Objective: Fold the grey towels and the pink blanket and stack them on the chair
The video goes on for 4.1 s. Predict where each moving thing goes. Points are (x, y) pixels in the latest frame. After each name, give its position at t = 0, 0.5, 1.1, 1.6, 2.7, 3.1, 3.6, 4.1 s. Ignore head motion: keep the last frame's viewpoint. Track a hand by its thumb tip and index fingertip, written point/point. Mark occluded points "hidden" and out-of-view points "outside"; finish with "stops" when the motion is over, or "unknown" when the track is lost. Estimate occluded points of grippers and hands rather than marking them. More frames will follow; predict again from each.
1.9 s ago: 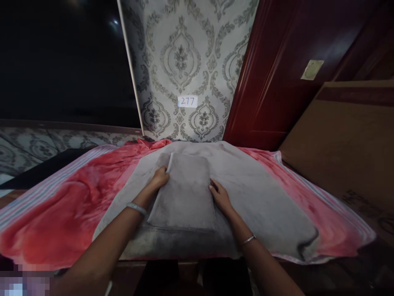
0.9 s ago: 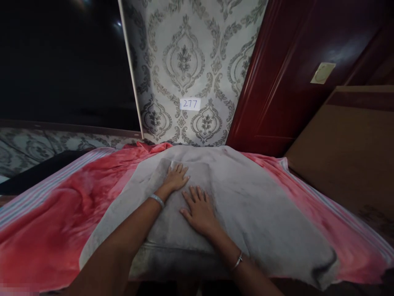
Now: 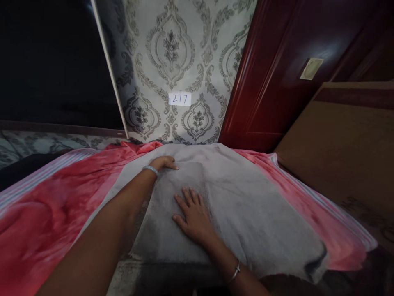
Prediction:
small folded grey towel: (177, 207) (179, 207) (212, 154) (182, 234) (188, 210) (186, 221) stops
left hand: (178, 170)/(176, 164) (174, 165)/(174, 161) (190, 106)/(189, 94) (135, 226)/(140, 217) unknown

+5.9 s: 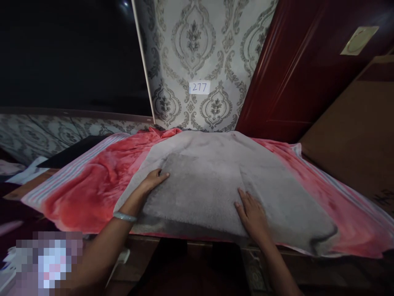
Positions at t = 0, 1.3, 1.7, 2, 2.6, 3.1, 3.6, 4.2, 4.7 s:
small folded grey towel: (198, 191) (203, 187) (202, 183) (207, 193) (206, 197) (207, 196) (208, 196) (209, 194) (228, 180)
right hand: (236, 202)/(237, 190) (239, 180)/(242, 167) (242, 217)/(238, 194) (236, 233)/(228, 213) (196, 206)/(192, 185) (203, 206)/(199, 193) (229, 229)/(216, 226) (224, 212)/(223, 207) (271, 175)/(271, 176)

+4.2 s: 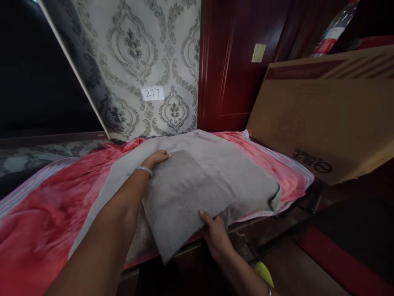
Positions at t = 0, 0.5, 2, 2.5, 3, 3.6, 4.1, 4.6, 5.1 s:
small folded grey towel: (183, 197) (194, 178) (191, 191) (191, 191) (191, 191) (191, 191) (191, 191) (195, 196) (199, 203)
left hand: (173, 156)/(169, 157) (156, 151)/(155, 154) (171, 185)/(172, 176) (168, 181)/(165, 171) (169, 179)/(167, 170) (182, 201)/(180, 187) (157, 237)/(172, 213) (169, 233)/(182, 216) (173, 174)/(173, 168)
right hand: (201, 209)/(201, 204) (230, 162)/(231, 163) (195, 171)/(196, 163) (186, 171)/(185, 163) (214, 172)/(213, 163) (232, 186)/(231, 178) (221, 225)/(216, 222) (219, 204)/(212, 201) (214, 207)/(213, 202)

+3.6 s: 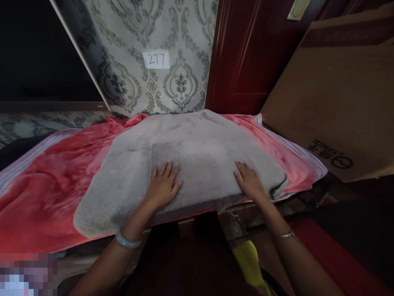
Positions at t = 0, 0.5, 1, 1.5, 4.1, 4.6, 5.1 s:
small folded grey towel: (197, 173) (197, 173) (192, 177) (196, 183) (282, 217) outside outside
left hand: (180, 180)/(179, 166) (153, 209)/(168, 190) (164, 208)/(178, 194) (173, 153)/(173, 147) (230, 160)/(234, 159) outside outside
right hand: (234, 170)/(233, 163) (217, 207)/(211, 202) (217, 186)/(210, 183) (211, 189)/(212, 185) (363, 215)/(329, 198) unknown

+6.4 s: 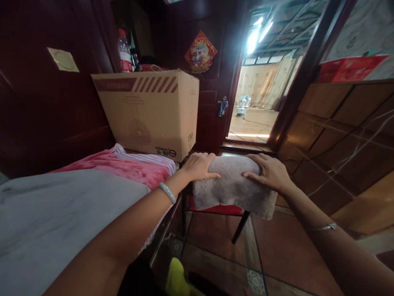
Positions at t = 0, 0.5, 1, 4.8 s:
large grey towel: (62, 214) (62, 214) (62, 214) outside
left hand: (220, 177)/(213, 160) (169, 200)/(173, 178) outside unknown
right hand: (241, 171)/(243, 157) (246, 173)/(244, 153) (142, 250)/(142, 238) (86, 186)/(90, 184)

